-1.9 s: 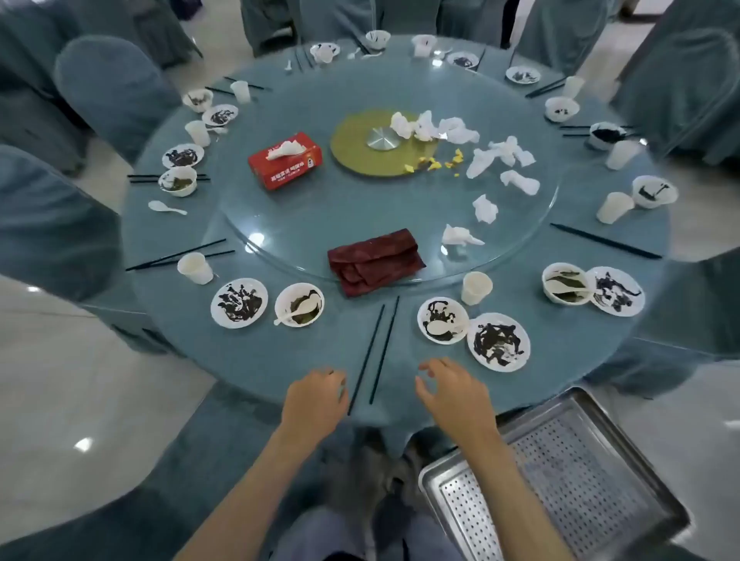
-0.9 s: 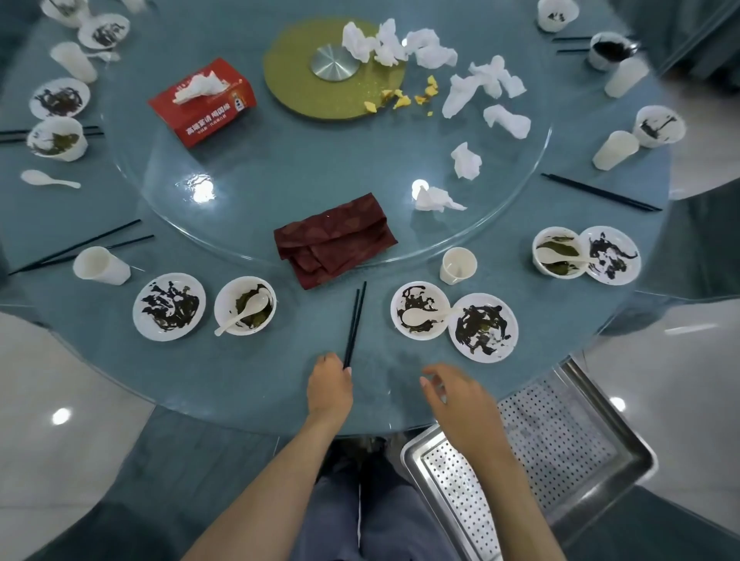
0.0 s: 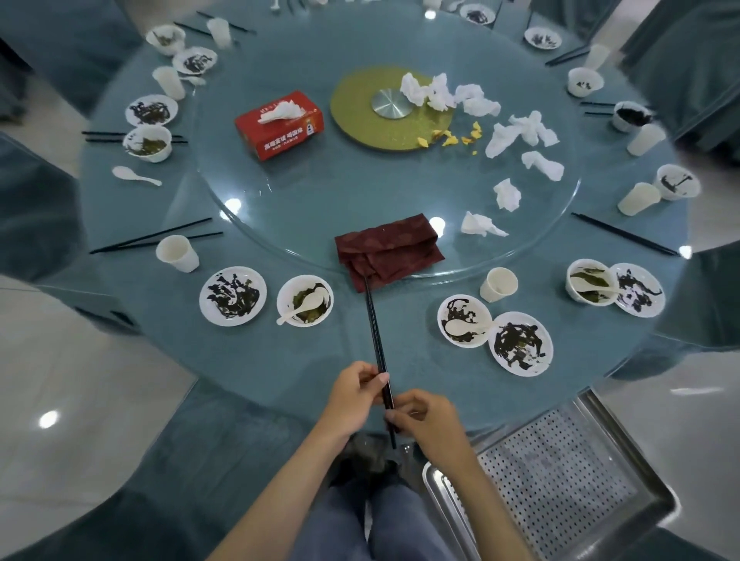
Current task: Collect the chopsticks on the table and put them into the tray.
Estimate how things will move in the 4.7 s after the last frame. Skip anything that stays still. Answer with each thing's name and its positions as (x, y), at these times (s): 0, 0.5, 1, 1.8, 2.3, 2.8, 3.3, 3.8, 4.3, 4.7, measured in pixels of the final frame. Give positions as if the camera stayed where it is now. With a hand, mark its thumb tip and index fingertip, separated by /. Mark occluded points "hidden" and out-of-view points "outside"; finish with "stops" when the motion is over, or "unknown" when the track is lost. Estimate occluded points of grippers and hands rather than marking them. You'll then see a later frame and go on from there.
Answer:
bunch of black chopsticks: (379, 361) (350, 425) outside outside outside outside outside outside outside outside
left hand: (383, 375)/(382, 376) (363, 433)/(357, 431) outside outside outside outside outside outside outside/(7, 186) outside
right hand: (386, 415)/(390, 410) (367, 490)/(373, 481) outside outside outside outside outside (95, 235)/(107, 253) (121, 245)/(129, 253) (121, 245)/(134, 258)

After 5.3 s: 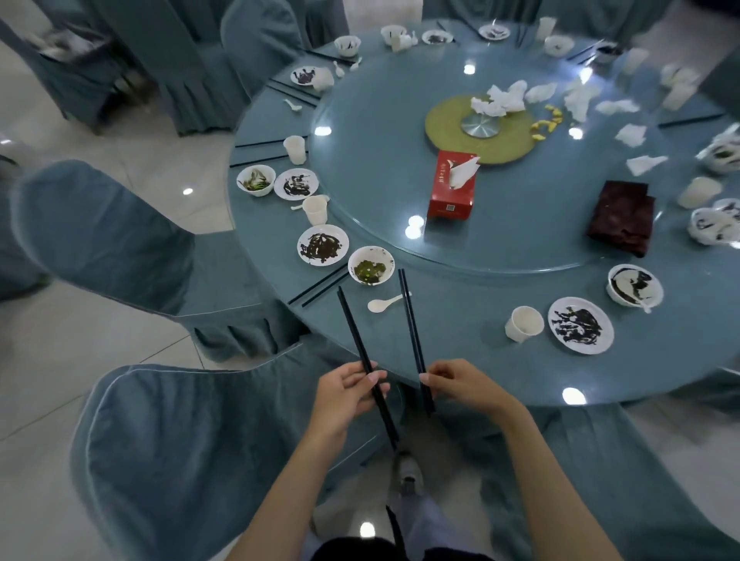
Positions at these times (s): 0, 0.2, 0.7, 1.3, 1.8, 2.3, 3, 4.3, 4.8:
bunch of black chopsticks: (368, 368) (334, 382) (255, 432) (163, 378) (57, 309) (76, 281) (201, 275) (130, 249) (17, 212)
pair of black chopsticks: (415, 341) (365, 362) (267, 423) hidden hidden hidden hidden hidden hidden
pair of black chopsticks: (320, 286) (320, 286) (320, 286) (320, 286) (320, 286) (320, 286) (330, 273) (146, 250) hidden
left hand: (374, 380)/(375, 371) (340, 393)/(343, 383) (256, 454)/(263, 438) (162, 394)/(168, 381) (57, 323)/(64, 316) (75, 290)/(84, 283) (200, 285)/(205, 279) (131, 253)/(139, 253) (13, 217)/(24, 216)
right hand: (419, 376)/(424, 388) (364, 404)/(375, 416) (260, 480)/(273, 491) (166, 429)/(171, 434) (86, 356)/(86, 363) (171, 314)/(168, 315) (300, 292)/(313, 306) (126, 288)/(131, 299) (6, 252)/(12, 260)

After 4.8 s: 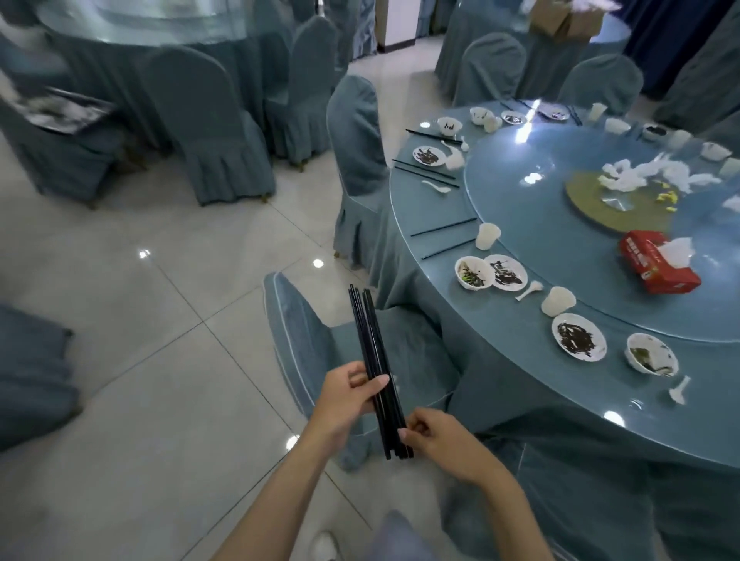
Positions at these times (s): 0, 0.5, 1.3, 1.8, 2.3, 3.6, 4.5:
bunch of black chopsticks: (379, 372) (300, 282) (309, 196) (318, 156) (375, 161) (405, 165) (388, 151)
single black chopstick: (444, 227) (444, 227) (444, 227) (444, 227) (444, 227) (420, 178) hidden
single black chopstick: (451, 248) (451, 248) (451, 248) (451, 248) (451, 248) (451, 248) (438, 240)
left hand: (383, 381)/(384, 375) (305, 289)/(305, 284) (309, 199)/(313, 201) (318, 160)/(322, 163) (379, 165)/(383, 172) (408, 167)/(412, 173) (391, 153)/(396, 157)
right hand: (395, 431)/(412, 441) (317, 328)/(327, 334) (303, 221)/(303, 222) (299, 168)/(293, 176) (369, 175)/(365, 185) (399, 180)/(396, 182) (434, 229)/(434, 237)

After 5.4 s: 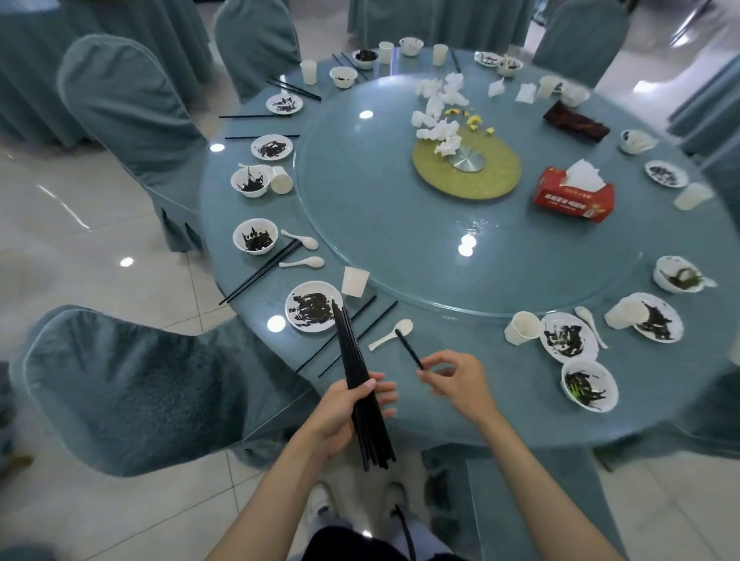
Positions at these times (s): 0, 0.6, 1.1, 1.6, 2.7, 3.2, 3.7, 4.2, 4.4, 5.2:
bunch of black chopsticks: (361, 387) (336, 408) (316, 375) (282, 327) (239, 296) (232, 328) (180, 363) (149, 340) (128, 316) (73, 246)
single black chopstick: (414, 355) (361, 402) (331, 373) hidden hidden hidden hidden hidden hidden hidden
pair of black chopsticks: (348, 338) (348, 338) (348, 338) (348, 338) (330, 318) (263, 315) hidden hidden hidden hidden
left hand: (375, 385)/(385, 382) (348, 407)/(363, 404) (327, 373)/(335, 368) (293, 326)/(299, 325) (255, 295)/(262, 292) (243, 322)/(247, 321) (184, 366)/(194, 353) (155, 335)/(169, 332) (136, 313)/(149, 311) (78, 246)/(92, 249)
right hand: (419, 375)/(420, 368) (362, 386)/(350, 384) (337, 363)/(324, 356) (389, 338)/(365, 318) (357, 321)/(361, 319) (270, 324)/(266, 330) (197, 373)/(196, 371) (159, 348)/(163, 349) (142, 332)/(139, 331) (176, 302)/(178, 298)

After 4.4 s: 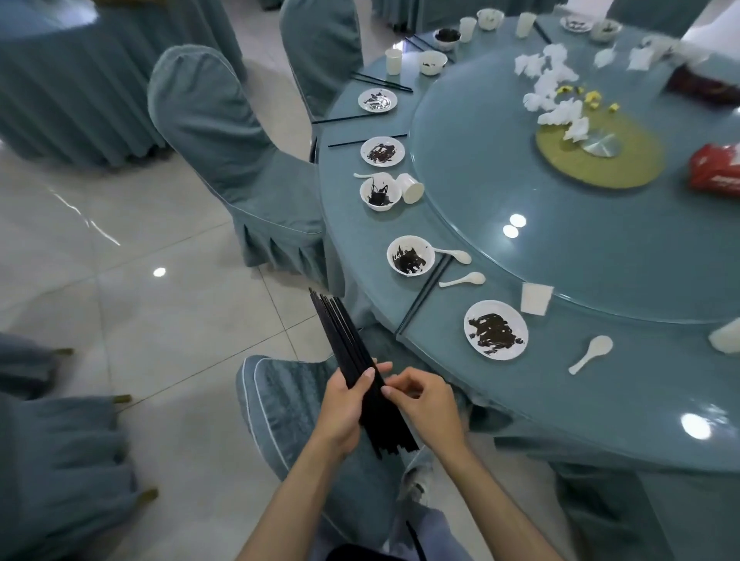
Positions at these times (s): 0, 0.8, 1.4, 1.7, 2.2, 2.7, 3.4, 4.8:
bunch of black chopsticks: (362, 374) (272, 297) (298, 270) (303, 274) (290, 267) (259, 227) (218, 199) (237, 105)
pair of black chopsticks: (423, 296) (423, 296) (426, 287) (423, 285) (401, 286) (374, 238) (230, 215) hidden
left hand: (370, 369)/(377, 364) (284, 298)/(290, 297) (309, 272)/(313, 272) (316, 279)/(318, 278) (299, 271)/(304, 272) (264, 230)/(275, 233) (224, 198)/(232, 205) (258, 109)/(239, 115)
right hand: (384, 391)/(386, 391) (371, 345)/(372, 339) (413, 309)/(413, 317) (407, 310)/(406, 322) (384, 293)/(384, 294) (340, 252)/(344, 252) (263, 189)/(254, 189) (282, 142)/(278, 137)

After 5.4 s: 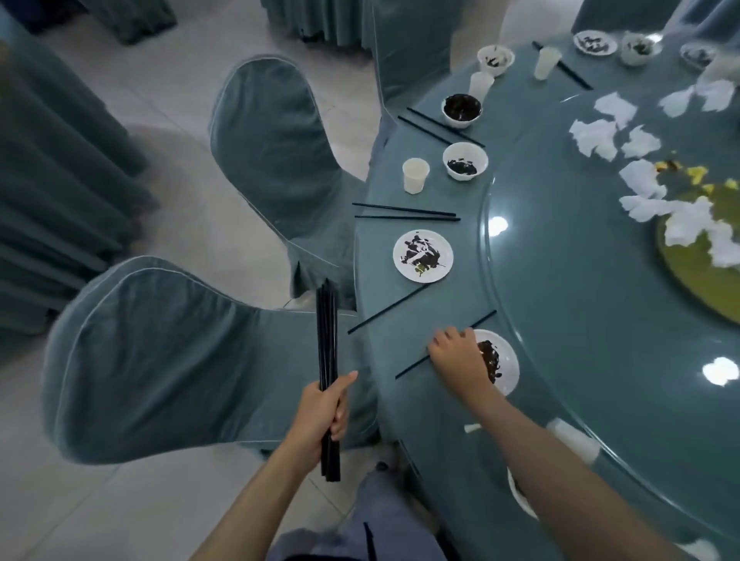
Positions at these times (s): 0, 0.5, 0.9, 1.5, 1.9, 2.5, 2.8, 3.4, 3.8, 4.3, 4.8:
bunch of black chopsticks: (328, 382) (290, 349) (286, 318) (312, 320) (299, 306) (286, 312) (283, 331) (217, 424) (119, 436) outside (26, 214)
single black chopstick: (445, 345) (417, 326) (349, 295) (348, 297) hidden hidden hidden hidden hidden hidden hidden
single black chopstick: (390, 308) (390, 308) (390, 308) (390, 308) (386, 306) (402, 317) (358, 338) (251, 424) (156, 410) hidden hidden
left hand: (357, 376)/(336, 408) (319, 342)/(314, 364) (305, 318)/(308, 324) (333, 317)/(335, 322) (317, 294)/(306, 322) (311, 305)/(292, 323) (301, 329)/(287, 337) (238, 419)/(249, 434) (143, 422)/(148, 441) (14, 303)/outside (54, 218)/(16, 221)
right hand: (460, 376)/(449, 364) (426, 345)/(415, 337) (343, 289)/(346, 283) (348, 294)/(349, 299) (397, 298)/(396, 317) (391, 320)/(387, 329) (355, 336)/(352, 340) (240, 427)/(245, 426) (133, 442)/(138, 437) (94, 339)/(102, 344) (131, 256)/(135, 263)

